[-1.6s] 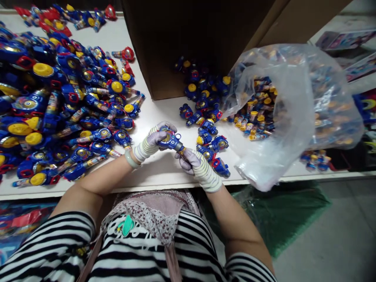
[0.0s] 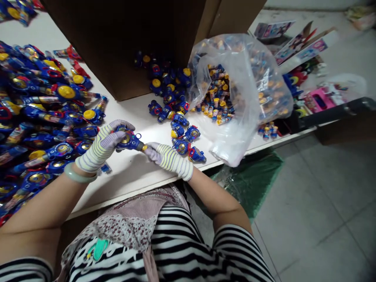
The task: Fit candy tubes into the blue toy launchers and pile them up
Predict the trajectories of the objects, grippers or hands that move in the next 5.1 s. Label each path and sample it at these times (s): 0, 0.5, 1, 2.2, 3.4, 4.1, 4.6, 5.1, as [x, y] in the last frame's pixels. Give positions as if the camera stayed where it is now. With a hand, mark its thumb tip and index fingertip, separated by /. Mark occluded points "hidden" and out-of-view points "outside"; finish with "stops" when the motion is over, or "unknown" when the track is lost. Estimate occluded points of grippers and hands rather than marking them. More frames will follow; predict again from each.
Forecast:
blue toy launcher: [181, 146] [181, 146] hidden [141, 140] hidden hidden hidden hidden
blue toy launcher: [197, 155] [197, 155] [197, 155] [197, 155] [197, 155] [169, 137] [156, 143] [150, 145]
candy tube with yellow cap: hidden hidden hidden hidden hidden [205, 131] [174, 154] [168, 157]
right hand: [141, 150]/[146, 160] [192, 118]/[190, 112] [218, 124]/[219, 120] [155, 147]/[153, 156] [213, 113]/[218, 112] [200, 133]/[198, 127] [167, 151]/[169, 156] [161, 148]/[161, 164]

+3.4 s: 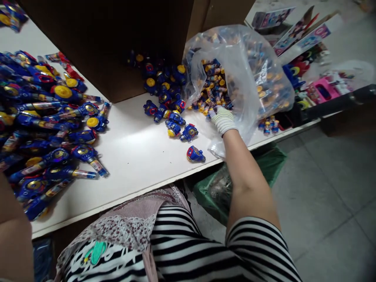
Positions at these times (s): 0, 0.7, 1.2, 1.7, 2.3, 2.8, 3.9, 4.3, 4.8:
blue toy launcher: [195, 154] [164, 137] [150, 144] [144, 147] hidden hidden hidden hidden hidden
candy tube with yellow cap: hidden [202, 129] [170, 154] [164, 158] hidden hidden hidden hidden hidden
blue toy launcher: [190, 132] [190, 132] [190, 132] [190, 132] [190, 132] [190, 132] [152, 130] [148, 130] [137, 131]
candy tube with yellow cap: hidden hidden hidden hidden hidden hidden [171, 143] [167, 150] [158, 149]
right hand: [210, 109]/[215, 109] [196, 131]/[195, 125] [162, 152]/[166, 156] [156, 149]/[158, 165] [166, 135]/[165, 134] [208, 118]/[209, 115] [166, 145]/[168, 136] [165, 140]/[159, 151] [156, 148]/[153, 144]

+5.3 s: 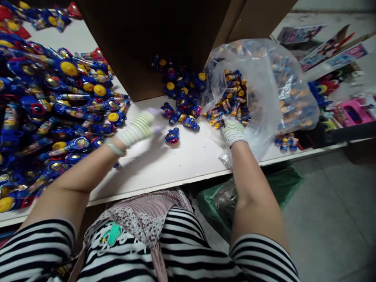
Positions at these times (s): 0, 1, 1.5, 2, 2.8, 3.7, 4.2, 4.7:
blue toy launcher: [172, 136] [158, 142] [150, 140] hidden hidden hidden hidden hidden
candy tube with yellow cap: hidden [177, 158] [167, 158] hidden hidden hidden hidden hidden
blue toy launcher: [190, 123] [190, 123] [190, 123] [190, 123] [166, 134] [160, 143] hidden hidden
candy tube with yellow cap: hidden hidden hidden hidden [188, 144] [177, 162] hidden hidden
left hand: [164, 129]/[163, 113] [164, 138]/[165, 134] [151, 135]/[154, 129] unknown
right hand: [222, 127]/[221, 120] [173, 148]/[168, 159] [168, 148]/[162, 160] [216, 125]/[216, 118] [184, 148]/[184, 141] [174, 148]/[168, 161] [177, 134]/[174, 136] [213, 121]/[216, 116]

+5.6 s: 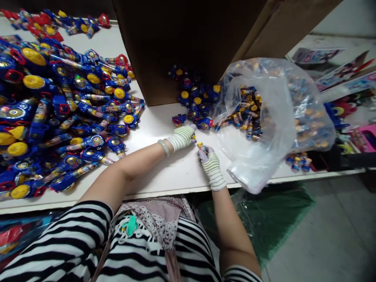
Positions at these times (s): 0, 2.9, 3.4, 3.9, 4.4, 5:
blue toy launcher: [179, 120] [170, 129] [172, 137] [170, 140] [161, 139] hidden
candy tube with yellow cap: hidden [227, 130] [187, 148] [182, 155] [173, 157] hidden
left hand: [195, 141]/[192, 131] [171, 125]/[173, 121] [177, 134]/[173, 135] [173, 136]/[172, 135] [168, 132]/[167, 133] [170, 114]/[171, 100]

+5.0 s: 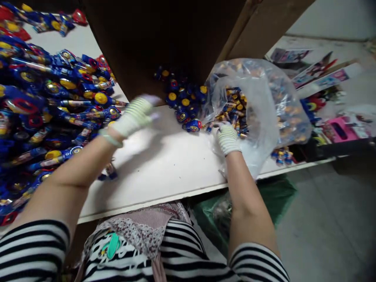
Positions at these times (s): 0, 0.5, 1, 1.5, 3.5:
blue toy launcher: [192, 125] [176, 131] [166, 141] [164, 145] hidden
candy tube with yellow cap: hidden [204, 143] [180, 155] [177, 158] hidden
left hand: [158, 117]/[157, 102] [184, 130]/[182, 122] [175, 135]/[170, 138] [171, 138]/[167, 137] [185, 124]/[185, 115]
right hand: [217, 130]/[214, 125] [198, 144]/[201, 139] [174, 154]/[176, 150] [170, 156]/[172, 159] [218, 92]/[222, 87]

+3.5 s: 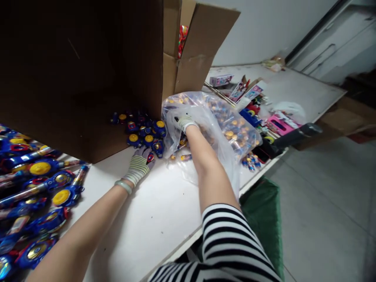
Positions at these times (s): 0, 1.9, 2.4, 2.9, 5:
clear plastic bag of candy tubes: [210, 135] [197, 132] [204, 149] [203, 148] [208, 155]
left hand: [152, 159]/[150, 149] [169, 151]/[170, 143] [165, 147]/[167, 142] [166, 144]/[165, 138] [160, 138]/[163, 134]

